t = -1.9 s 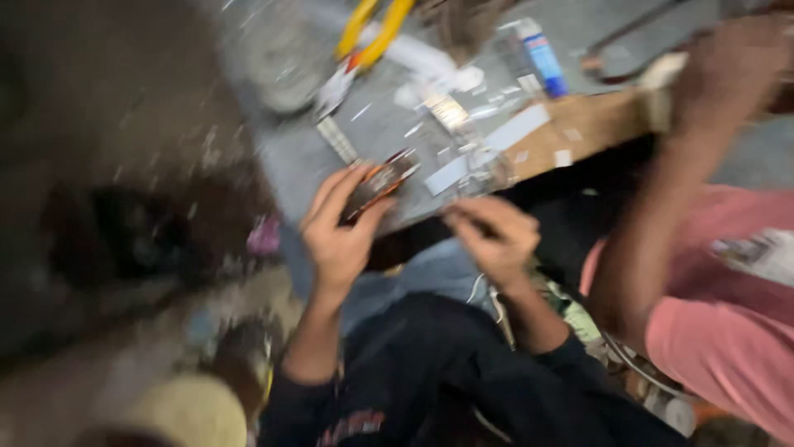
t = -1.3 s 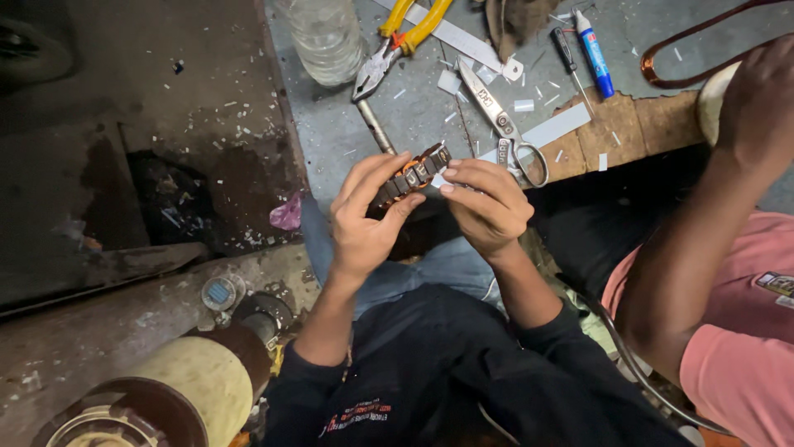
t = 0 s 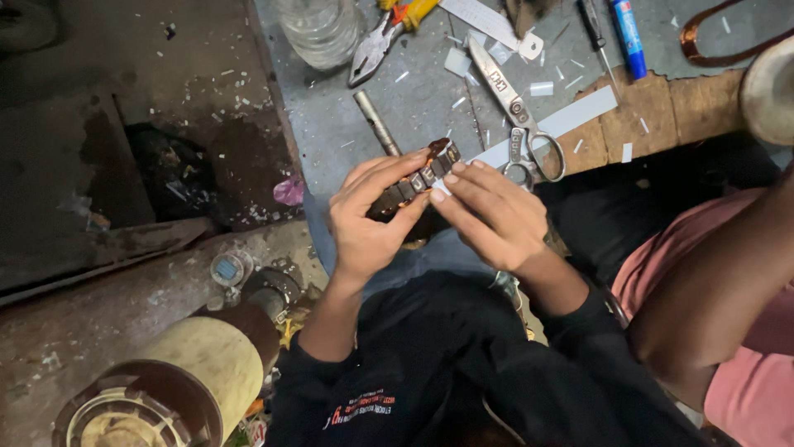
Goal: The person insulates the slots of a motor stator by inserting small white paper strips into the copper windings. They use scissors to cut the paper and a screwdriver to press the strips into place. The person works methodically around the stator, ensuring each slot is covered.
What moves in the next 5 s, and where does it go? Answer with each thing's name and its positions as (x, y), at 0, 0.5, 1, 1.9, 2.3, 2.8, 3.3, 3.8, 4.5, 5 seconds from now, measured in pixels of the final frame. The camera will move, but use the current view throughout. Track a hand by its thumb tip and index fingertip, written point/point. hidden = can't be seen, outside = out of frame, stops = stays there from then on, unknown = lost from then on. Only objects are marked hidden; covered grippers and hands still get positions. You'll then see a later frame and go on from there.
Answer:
copper-wound motor stator with shaft: (413, 181) (404, 182) (405, 180) (421, 196) (419, 201) (417, 195) (415, 158) (418, 168) (408, 151) (411, 161)
small white paper piece: (440, 187) (456, 191) (461, 188) (442, 210) (440, 206) (438, 203) hidden hidden hidden hidden
left hand: (425, 190)/(415, 157) (434, 198)/(422, 160) (435, 197)/(426, 159) (449, 225)/(418, 188) (449, 223)/(421, 186) (450, 220)/(412, 173) (427, 189)/(402, 148) (419, 187)/(407, 152) (415, 180)/(402, 139) (417, 179)/(403, 143)
right hand: (445, 196)/(433, 188) (463, 215)/(460, 195) (471, 212)/(466, 193) (437, 215)/(440, 174) (433, 212)/(437, 174) (438, 203)/(445, 162) (440, 169)/(451, 168) (447, 161)/(442, 168) (435, 163)/(441, 155) (441, 160)/(435, 160)

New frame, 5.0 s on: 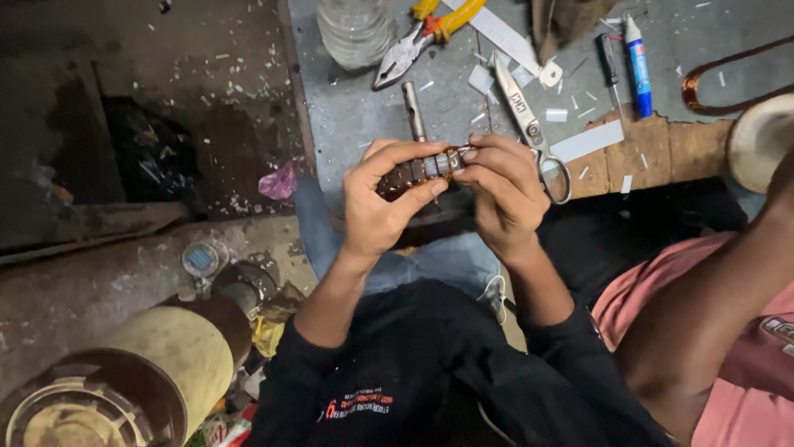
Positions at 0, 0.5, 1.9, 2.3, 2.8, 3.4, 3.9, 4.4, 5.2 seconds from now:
copper-wound motor stator with shaft: (426, 171) (417, 159) (411, 138) stops
steel scissors: (532, 130) (532, 130) (550, 155) (563, 174) (533, 240) (481, 239) (483, 229) (495, 227) (481, 238)
long white paper strip: (573, 147) (573, 147) (530, 167) (534, 159) (509, 144) (510, 152) (513, 125) (518, 143) (518, 143)
left hand: (442, 185)/(435, 149) (423, 148)/(418, 117) (483, 231)/(501, 210) (494, 217)/(516, 206) (488, 190)/(487, 162) (450, 185)/(443, 152) (440, 186)/(431, 157) (436, 189)/(434, 167) (439, 190)/(430, 160)
right hand: (466, 170)/(463, 168) (585, 180)/(549, 184) (570, 213)/(596, 174) (581, 229)/(602, 178) (504, 271)/(544, 221) (466, 290)/(467, 215) (462, 272)/(465, 207) (478, 274)/(480, 206) (454, 275)/(466, 215)

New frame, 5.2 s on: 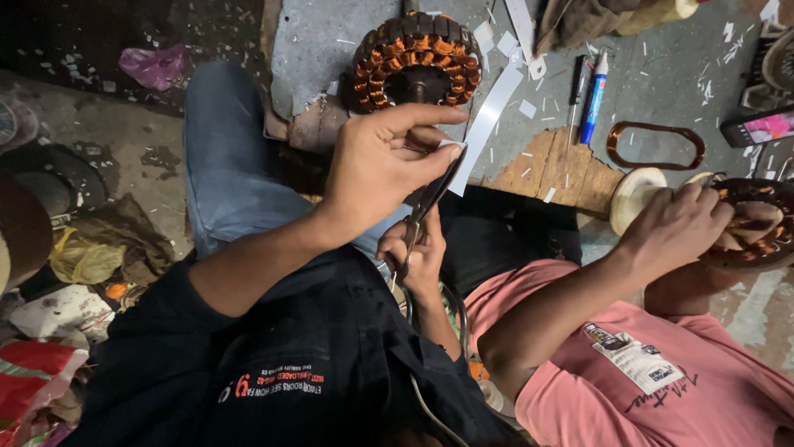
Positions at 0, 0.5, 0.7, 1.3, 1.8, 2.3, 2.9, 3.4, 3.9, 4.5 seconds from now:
copper-wound motor stator with shaft: (417, 67) (417, 67) (417, 67) (417, 67) (417, 67) (450, 121) (430, 143) (425, 151) (421, 163) (427, 167)
steel scissors: (419, 214) (418, 218) (450, 218) (564, 133) (537, 140) stops
small white paper piece: (452, 145) (447, 153) (449, 164) (454, 191) (470, 217) (501, 227) (502, 211) (485, 192) (493, 202) (500, 202)
left hand: (452, 151)/(460, 114) (447, 161)/(457, 124) (452, 159)/(458, 123) (446, 192)/(454, 175) (462, 229)/(479, 211) (464, 138)/(471, 77) (462, 182)/(484, 129) (457, 194)/(485, 138) (463, 194)/(487, 163) (464, 194)/(488, 166)
right hand: (383, 238)/(421, 186) (384, 242)/(421, 188) (411, 259)/(451, 194) (531, 180)/(593, 133) (472, 238)/(483, 230) (507, 230)/(521, 219) (495, 213)/(512, 218) (482, 197)/(502, 200) (488, 215)/(498, 207) (490, 220)/(506, 204)

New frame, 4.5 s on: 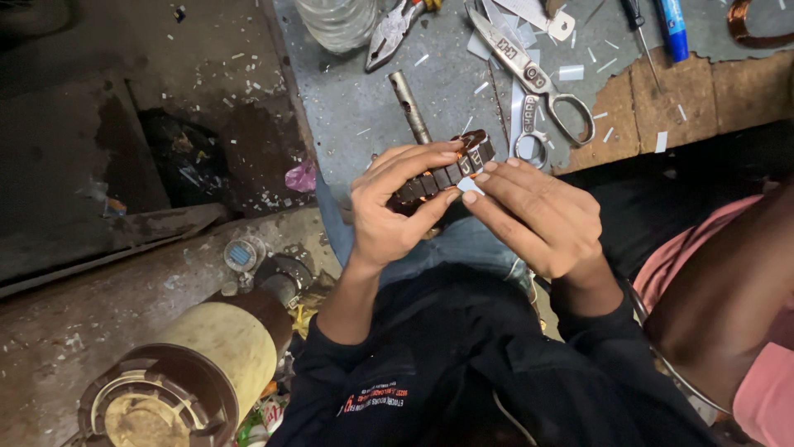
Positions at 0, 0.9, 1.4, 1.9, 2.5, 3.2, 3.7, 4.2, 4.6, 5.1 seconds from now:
copper-wound motor stator with shaft: (440, 174) (443, 170) (443, 171) (446, 172) (442, 167) (428, 192) (446, 189) (453, 172) (425, 157) (426, 152)
small white paper piece: (469, 186) (479, 180) (476, 183) (469, 186) (465, 178) (453, 208) (450, 211) (449, 189) (452, 167) (460, 166)
left hand: (452, 191)/(448, 158) (458, 191)/(457, 150) (458, 193)/(453, 151) (459, 197)/(450, 156) (451, 191)/(440, 149) (460, 220)/(412, 178) (450, 225)/(403, 181) (448, 206)/(421, 161) (464, 176)/(437, 137) (473, 179)/(444, 140)
right hand: (476, 205)/(469, 187) (486, 199)/(478, 179) (487, 202)/(474, 184) (484, 206)/(470, 186) (481, 197)/(463, 183) (448, 216)/(459, 178) (441, 217)/(460, 180) (456, 181)/(451, 189) (469, 162)/(464, 162) (466, 158)/(474, 165)

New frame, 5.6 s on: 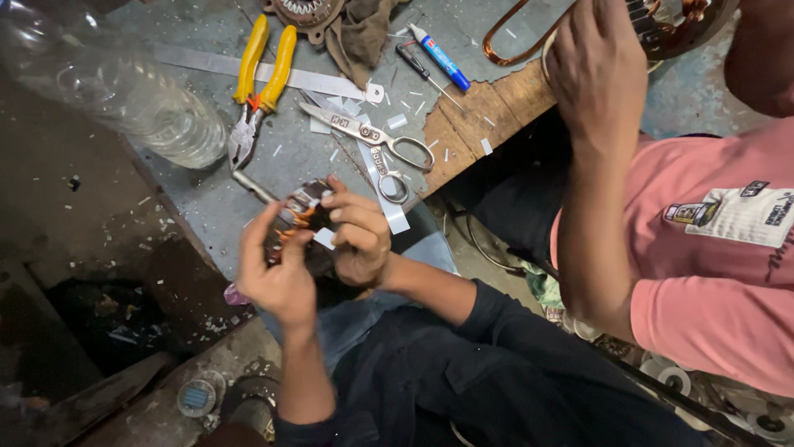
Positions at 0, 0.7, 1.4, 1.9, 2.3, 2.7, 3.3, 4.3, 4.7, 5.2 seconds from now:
copper-wound motor stator with shaft: (298, 221) (301, 232) (295, 245) (289, 236) (293, 235) (302, 233) (307, 228) (285, 246) (286, 247) (277, 248)
black-handled screwdriver: (424, 73) (424, 73) (424, 73) (424, 73) (423, 76) (453, 92) (430, 176) (369, 161) (362, 164) (365, 193)
left hand: (305, 224)/(273, 206) (319, 239)/(282, 222) (354, 302)/(273, 262) (315, 243)/(267, 224) (314, 240)/(267, 225) (323, 237)/(280, 215) (334, 242)/(290, 210) (319, 247)/(270, 224) (322, 249)/(276, 223) (304, 245)/(269, 226)
right hand: (332, 224)/(338, 231) (487, 340)/(487, 326) (321, 264)/(311, 226) (417, 99)/(425, 81) (419, 94)/(430, 90) (440, 127)/(454, 105) (413, 194)/(424, 163) (326, 199)/(344, 157) (325, 197)/(333, 172) (319, 217)/(335, 207)

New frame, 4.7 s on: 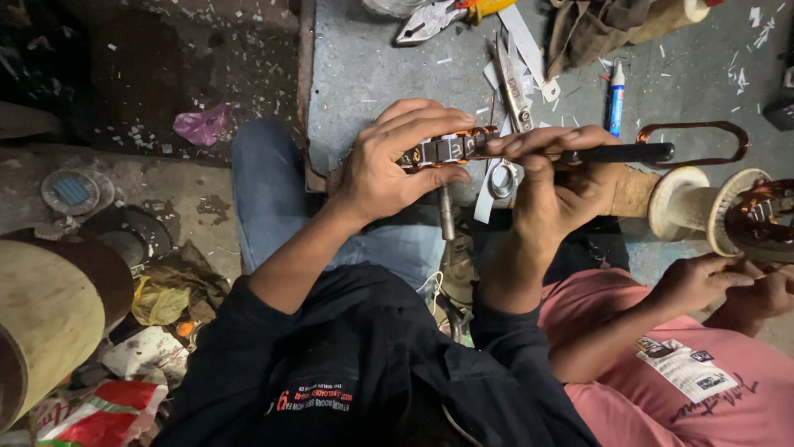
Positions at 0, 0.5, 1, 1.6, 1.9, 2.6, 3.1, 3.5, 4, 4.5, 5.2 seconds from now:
copper-wound motor stator with shaft: (444, 148) (444, 142) (447, 145) (453, 150) (457, 149) (477, 150) (475, 152) (476, 154) (477, 160) (471, 157) (476, 152)
black-handled screwdriver: (578, 155) (558, 179) (596, 185) (587, 171) (549, 245) (619, 123) (623, 148) stops
left hand: (469, 181)/(466, 122) (466, 165)/(465, 120) (466, 162)/(469, 123) (467, 168)/(470, 130) (470, 167)/(474, 130) (477, 164)/(485, 125) (476, 167)/(473, 127) (476, 169)/(470, 127) (476, 180)/(467, 132) (471, 176)/(460, 130) (479, 174)/(473, 126)
right hand: (536, 149)/(568, 139) (505, 158)/(539, 168) (563, 180)/(590, 173) (548, 161)/(573, 161) (521, 205)/(525, 209) (607, 148)/(631, 134) outside outside outside (623, 359)/(620, 356) (533, 232)/(544, 228)

